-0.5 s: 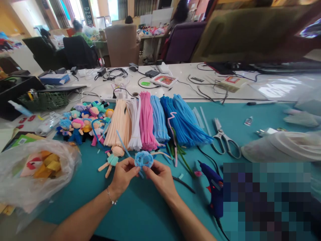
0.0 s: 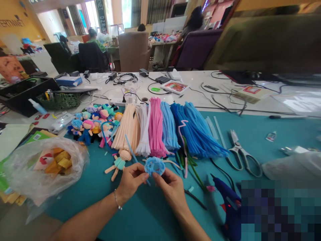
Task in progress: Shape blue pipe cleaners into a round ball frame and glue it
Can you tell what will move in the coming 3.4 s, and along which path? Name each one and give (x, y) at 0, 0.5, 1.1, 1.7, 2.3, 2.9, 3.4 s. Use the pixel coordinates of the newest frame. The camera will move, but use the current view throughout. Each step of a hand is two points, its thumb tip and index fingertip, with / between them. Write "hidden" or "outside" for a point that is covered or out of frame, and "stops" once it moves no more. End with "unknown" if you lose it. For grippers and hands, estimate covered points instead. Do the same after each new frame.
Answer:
light blue pipe cleaner ball frame: (155, 167) (154, 168) (153, 170) (152, 170) (151, 169) (153, 189) (148, 186)
left hand: (150, 172)/(148, 174) (150, 174)/(147, 177) (149, 175)/(147, 177) (146, 176)/(145, 177) (147, 174)/(144, 176) (144, 171)/(145, 178) (147, 176)/(142, 177)
right hand: (151, 171)/(155, 179) (150, 172)/(151, 177) (148, 173)/(152, 179) (149, 173)/(153, 182) (151, 173)/(154, 183) (160, 182)/(151, 179) (153, 174)/(155, 184)

